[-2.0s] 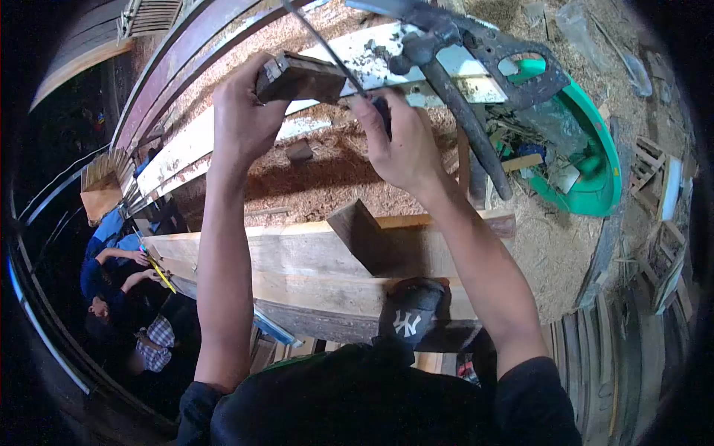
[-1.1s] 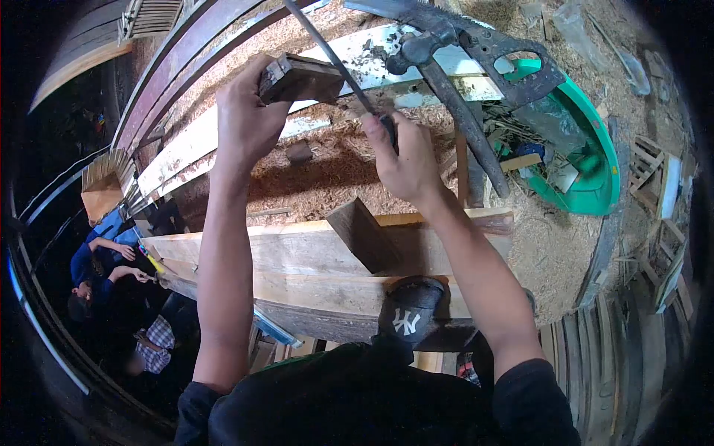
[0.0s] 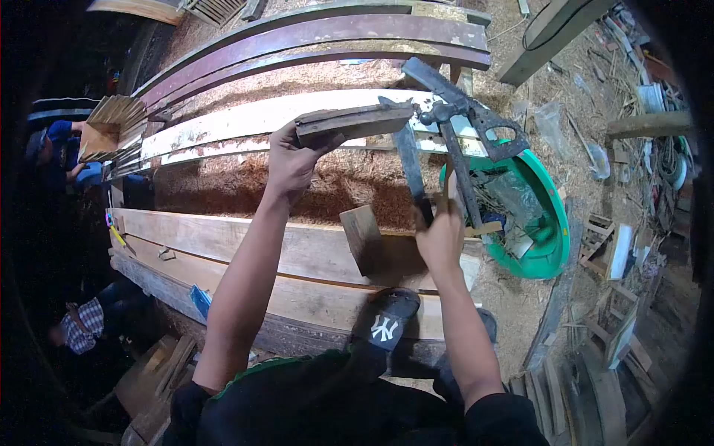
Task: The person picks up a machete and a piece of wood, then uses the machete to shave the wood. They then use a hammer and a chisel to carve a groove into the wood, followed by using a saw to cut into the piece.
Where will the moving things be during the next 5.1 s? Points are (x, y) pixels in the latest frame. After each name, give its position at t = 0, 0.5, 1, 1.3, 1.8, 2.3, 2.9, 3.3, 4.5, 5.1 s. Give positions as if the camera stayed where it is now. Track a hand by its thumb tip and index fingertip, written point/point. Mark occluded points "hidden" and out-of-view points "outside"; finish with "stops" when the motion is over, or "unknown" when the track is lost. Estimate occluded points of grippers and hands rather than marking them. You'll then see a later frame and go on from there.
grooved wooden block: (355, 120) (377, 134) (404, 138) (413, 142) (422, 145) (402, 149) (405, 150) (405, 151) (407, 154) (423, 148)
left hand: (335, 140)/(330, 118) (363, 145)/(360, 116) (371, 139)/(378, 125) (371, 144)/(383, 134) (380, 146)/(390, 136) (360, 121)/(371, 118) (365, 115)/(379, 118) (370, 113)/(378, 115) (374, 110)/(381, 123) (401, 156)/(390, 127)
right hand: (423, 214)/(438, 196) (415, 126)/(418, 122) (447, 143)/(443, 132) (462, 148)/(447, 137) (463, 164)/(455, 142) (450, 161)/(446, 146) (454, 163)/(448, 151) (453, 162)/(444, 155) (459, 163)/(443, 160) (457, 166)/(461, 145)

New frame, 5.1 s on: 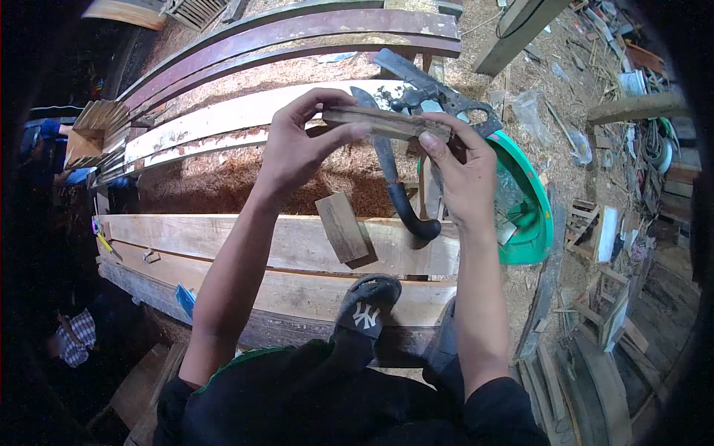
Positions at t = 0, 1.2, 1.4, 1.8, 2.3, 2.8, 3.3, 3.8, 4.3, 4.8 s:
grooved wooden block: (385, 123) (325, 118) (328, 113) (320, 107) (321, 108) (319, 108) (319, 109) (322, 106) stops
ball-peen hammer: (430, 156) (424, 131) (421, 125) (426, 117) (370, 112) (346, 108) (337, 105) (342, 108) (383, 100) (416, 123)
left hand: (364, 131)/(353, 106) (326, 103)/(302, 94) (321, 101)/(295, 103) (310, 113)/(292, 110) (311, 120)/(307, 107) stops
right hand: (420, 137)/(423, 118) (430, 153)/(437, 143) (424, 147)/(437, 132) (421, 135)/(430, 129) (371, 133)/(371, 133) (349, 131)/(355, 115) (344, 127)/(350, 108) (346, 130)/(353, 115) (379, 125)/(384, 122) (419, 143)/(428, 125)

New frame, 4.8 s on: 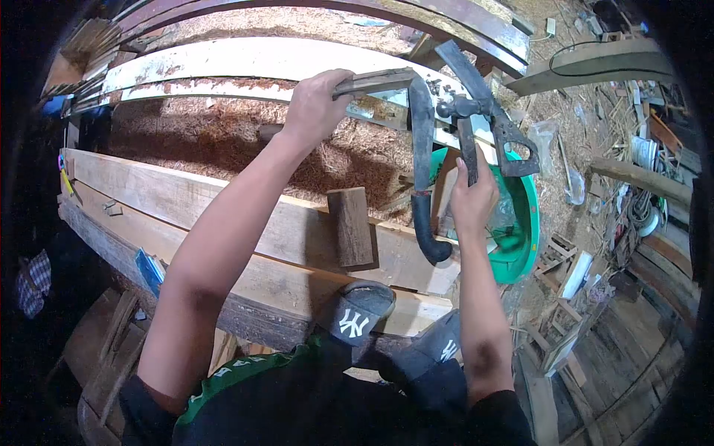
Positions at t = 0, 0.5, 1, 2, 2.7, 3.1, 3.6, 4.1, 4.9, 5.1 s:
grooved wooden block: (373, 83) (373, 83) (454, 117) (618, 159) (627, 238) (632, 250) (621, 242) (619, 242) (625, 251) (627, 254)
ball-peen hammer: (467, 139) (469, 131) (492, 185) stops
left hand: (348, 95)/(350, 76) (351, 92)/(350, 71) (432, 127)/(453, 99) (613, 162)/(589, 126) (633, 228)/(616, 195) (641, 238)/(613, 219) (636, 190)/(604, 190) (620, 180)/(593, 170) (634, 217)/(609, 196) (642, 225)/(613, 203)
right hand: (463, 162)/(478, 146) (463, 148)/(478, 135) (502, 126)/(503, 105) (645, 190)/(632, 167) (639, 253)/(633, 232) (638, 265)/(631, 250) (653, 253)/(635, 239) (651, 257)/(635, 247) (651, 261)/(638, 252) (653, 262)/(639, 255)

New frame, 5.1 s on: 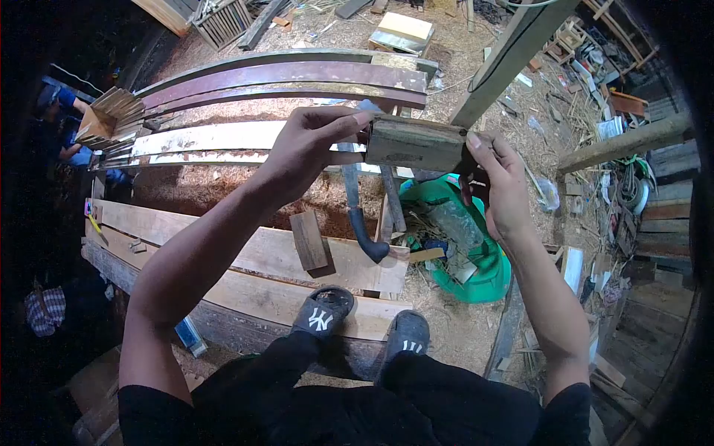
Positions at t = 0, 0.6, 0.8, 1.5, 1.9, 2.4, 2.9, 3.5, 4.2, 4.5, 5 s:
grooved wooden block: (415, 143) (414, 132) (391, 132) (340, 101) (329, 96) (309, 171) (313, 161) (303, 81) (293, 63) stops
machete with curved black handle: (353, 193) (353, 193) (353, 193) (353, 193) (354, 190) (351, 187) (361, 168) (386, 128) (391, 150) (384, 145) (384, 144)
left hand: (359, 114)/(372, 123) (370, 107)/(383, 119) (389, 137)/(393, 123) (328, 99)/(343, 107) (315, 99)/(328, 104) (301, 172)/(310, 179) (304, 155)/(316, 166) (281, 72)/(308, 83) (266, 58)/(302, 64) (264, 59)/(296, 65) (267, 61)/(294, 66)
right hand: (472, 138)/(467, 147) (463, 114)/(450, 118) (435, 104)/(423, 105) (364, 199)/(374, 204) (344, 224)/(361, 220) (346, 216)/(358, 213) (363, 200)/(371, 204) (428, 199)/(420, 159) (453, 233)/(436, 187) stops

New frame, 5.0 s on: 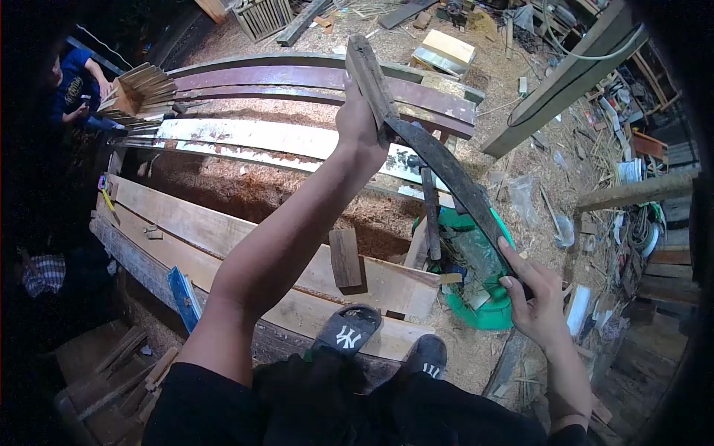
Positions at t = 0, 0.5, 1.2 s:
grooved wooden block: (370, 83) (372, 87) (416, 101)
machete with curved black handle: (463, 190) (465, 193) (489, 167)
left hand: (347, 73)/(375, 85) (350, 77)/(378, 91) (387, 86)/(424, 100)
right hand: (506, 279)/(503, 238) (506, 280)/(502, 239) (504, 252)/(509, 210)

